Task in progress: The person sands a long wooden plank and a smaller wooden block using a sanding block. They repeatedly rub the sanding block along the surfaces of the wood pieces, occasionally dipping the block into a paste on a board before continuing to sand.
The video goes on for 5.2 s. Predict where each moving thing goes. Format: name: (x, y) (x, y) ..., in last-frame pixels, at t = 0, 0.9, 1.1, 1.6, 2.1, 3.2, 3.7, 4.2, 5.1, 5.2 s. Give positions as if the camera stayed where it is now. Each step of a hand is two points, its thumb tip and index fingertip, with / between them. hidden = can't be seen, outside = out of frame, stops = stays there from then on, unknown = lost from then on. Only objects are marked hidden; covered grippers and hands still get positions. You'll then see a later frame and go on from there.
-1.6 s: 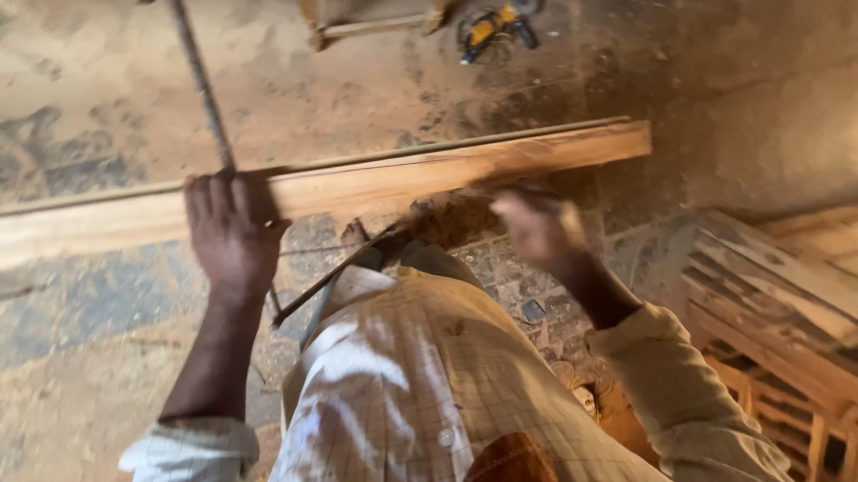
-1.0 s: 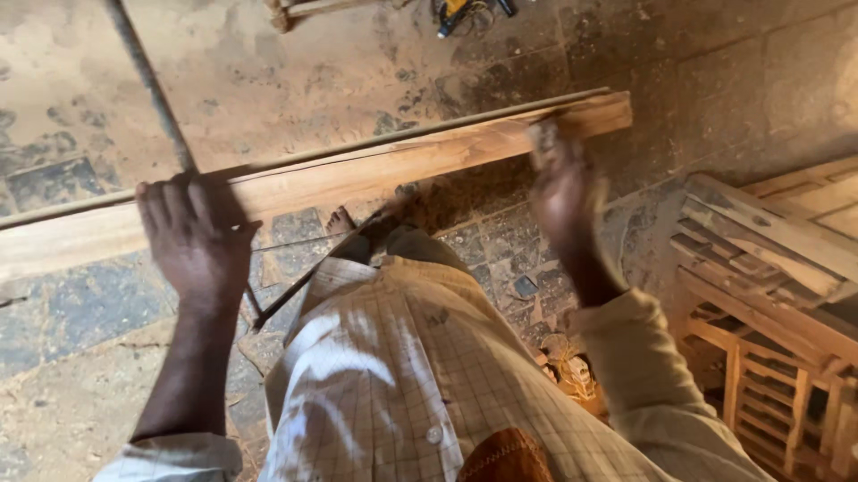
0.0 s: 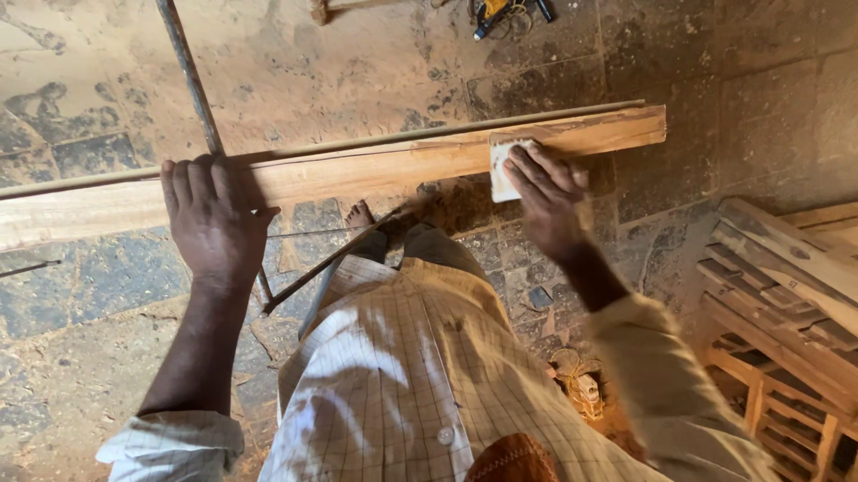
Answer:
small flat metal scraper: (511, 170) (467, 189) (473, 158) (424, 203) (505, 181) (520, 187) (473, 234) (473, 186) (460, 171) (435, 168)
left hand: (276, 214)/(224, 160) (269, 214)/(216, 169) (270, 212)/(210, 157) (227, 223)/(156, 164) (274, 242)/(213, 185) (262, 223)/(238, 178) (267, 219)/(228, 169) (245, 225)/(201, 160) (229, 219)/(189, 157) (228, 217)/(184, 157)
right hand: (528, 178)/(509, 162) (493, 193)/(469, 177) (485, 174)/(473, 151) (445, 194)/(422, 181) (516, 201)/(512, 181) (523, 200)/(535, 188) (481, 232)/(480, 218) (486, 188)/(488, 176) (469, 179)/(452, 164) (465, 182)/(447, 161)

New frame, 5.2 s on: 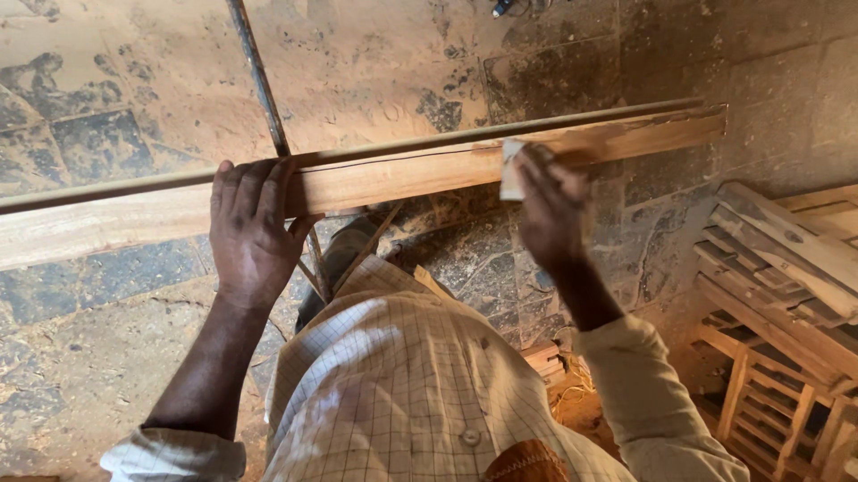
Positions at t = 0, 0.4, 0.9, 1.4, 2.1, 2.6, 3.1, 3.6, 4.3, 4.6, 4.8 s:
small flat metal scraper: (517, 169) (505, 187) (470, 185) (411, 228) (400, 217) (618, 178) (798, 138) (854, 118) (587, 223) (193, 430) outside
left hand: (320, 216)/(290, 158) (321, 221)/(294, 161) (314, 216)/(290, 158) (324, 217)/(303, 160) (331, 213)/(305, 161) (323, 216)/(288, 169) (326, 220)/(303, 175) (336, 227)/(291, 159) (192, 462)/outside outside outside
right hand: (548, 184)/(532, 163) (512, 186)/(493, 176) (485, 189)/(463, 177) (432, 233)/(422, 223) (420, 223)/(411, 212) (620, 180)/(623, 169) (821, 137)/(821, 126) (848, 130)/(853, 122) (593, 231)/(603, 212) (201, 440)/(210, 416) outside

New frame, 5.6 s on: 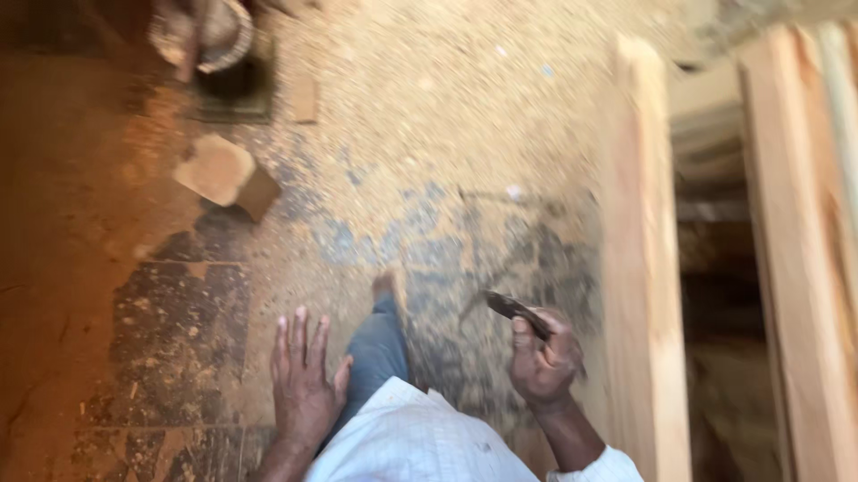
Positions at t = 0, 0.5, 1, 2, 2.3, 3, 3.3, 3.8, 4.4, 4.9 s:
small flat metal scraper: (516, 311) outside outside outside outside outside outside outside outside outside
left hand: (348, 363)/(323, 319) (377, 5)/outside outside outside outside outside outside outside outside outside
right hand: (520, 323)/(535, 312) outside outside outside outside outside outside outside outside outside

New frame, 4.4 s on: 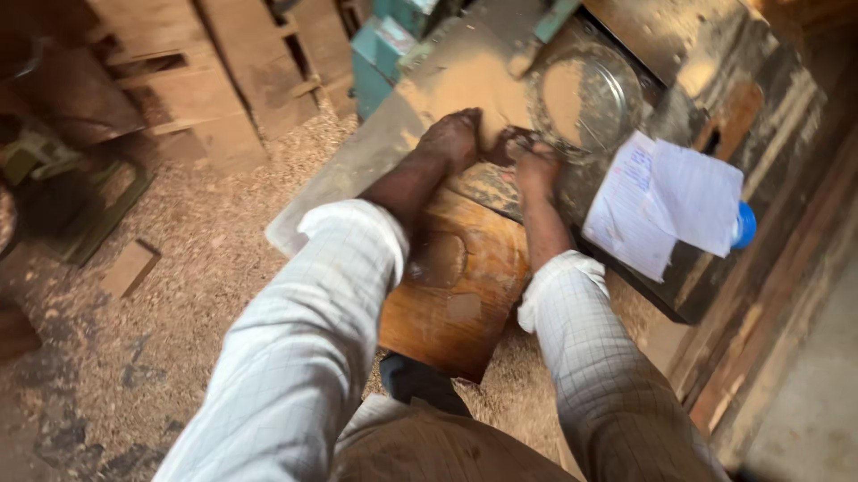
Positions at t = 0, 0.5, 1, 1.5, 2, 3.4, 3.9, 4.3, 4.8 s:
small flat metal scraper: (505, 147) (523, 200) (518, 247) (531, 159) (504, 146) (531, 274) (504, 296) (467, 303) (422, 259)
orange wooden board with paste: (449, 278) (449, 278) (449, 278) (449, 278) (449, 278) (440, 261) (442, 263) (442, 260) (440, 255)
left hand: (477, 127)/(482, 100) (446, 182)/(461, 149) (336, 313)/(326, 287) (384, 230)/(383, 194) (489, 146)/(492, 105) (360, 330)/(340, 303) (350, 321)/(347, 297) (349, 316)/(354, 296) (347, 315)/(356, 296)
right hand: (510, 143)/(518, 145) (528, 206)/(534, 199) (536, 252)/(524, 250) (540, 158)/(552, 155) (503, 146)/(511, 142) (546, 273)/(542, 264) (506, 295)/(506, 287) (470, 304)/(477, 284) (429, 266)/(433, 251)

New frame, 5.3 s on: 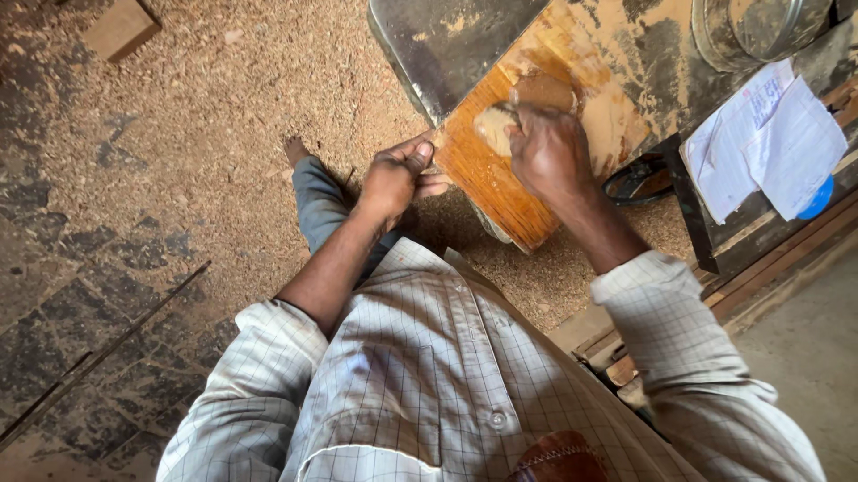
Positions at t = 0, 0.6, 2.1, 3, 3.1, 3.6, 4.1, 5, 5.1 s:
small flat metal scraper: (499, 129) (540, 188) (533, 175) (525, 244) (529, 254) (560, 242) (498, 224) (440, 238) (434, 258)
orange wooden board with paste: (543, 120) (546, 128) (542, 130) (544, 129) (545, 129) (548, 131) (556, 137) (540, 136) (531, 136)
left hand: (424, 146)/(434, 136) (423, 147)/(435, 137) (420, 147)/(433, 138) (423, 148)/(435, 140) (423, 147)/(434, 142) (423, 149)/(431, 151) (446, 144)/(450, 154) (422, 140)/(427, 153) (422, 143)/(427, 155)
right hand: (513, 128)/(504, 117) (552, 190)/(553, 176) (540, 171)/(546, 152) (539, 267)/(537, 246) (545, 277)/(548, 252) (567, 260)/(569, 240) (479, 238)/(495, 221) (445, 250)/(456, 244) (442, 269)/(445, 264)

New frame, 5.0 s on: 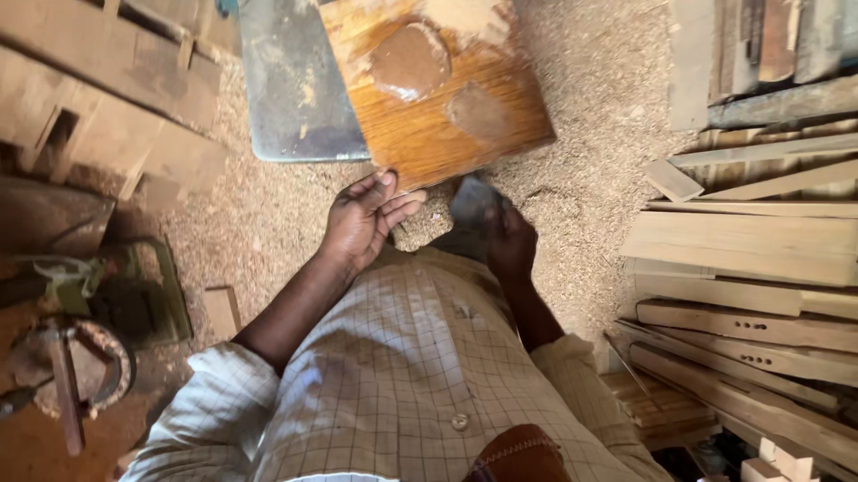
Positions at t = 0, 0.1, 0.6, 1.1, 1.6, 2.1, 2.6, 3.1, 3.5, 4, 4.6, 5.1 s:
small flat metal scraper: (477, 204) (489, 221) (497, 184) (436, 199) (405, 180) (552, 190) (500, 177) (463, 211) (525, 116) (477, 155) (524, 36) (525, 114)
orange wooden board with paste: (434, 72) (430, 81) (437, 89) (436, 83) (439, 82) (433, 89) (445, 79) (442, 82) (420, 83) (426, 79) stops
left hand: (384, 178)/(398, 176) (386, 179)/(400, 176) (372, 180)/(406, 188) (346, 181)/(402, 185) (339, 188)/(395, 185) (393, 178)/(402, 179) (397, 170)/(405, 173) (393, 172)/(400, 177) (367, 173)/(378, 180) stops
right hand: (490, 207)/(492, 193) (502, 221)/(502, 214) (508, 177)/(512, 170) (444, 188)/(434, 191) (412, 177)/(404, 168) (556, 189)/(552, 178) (495, 176)/(498, 169) (460, 211)/(452, 211) (533, 109)/(540, 106) (481, 152)/(483, 139) (527, 23)/(523, 10) (528, 103)/(531, 99)

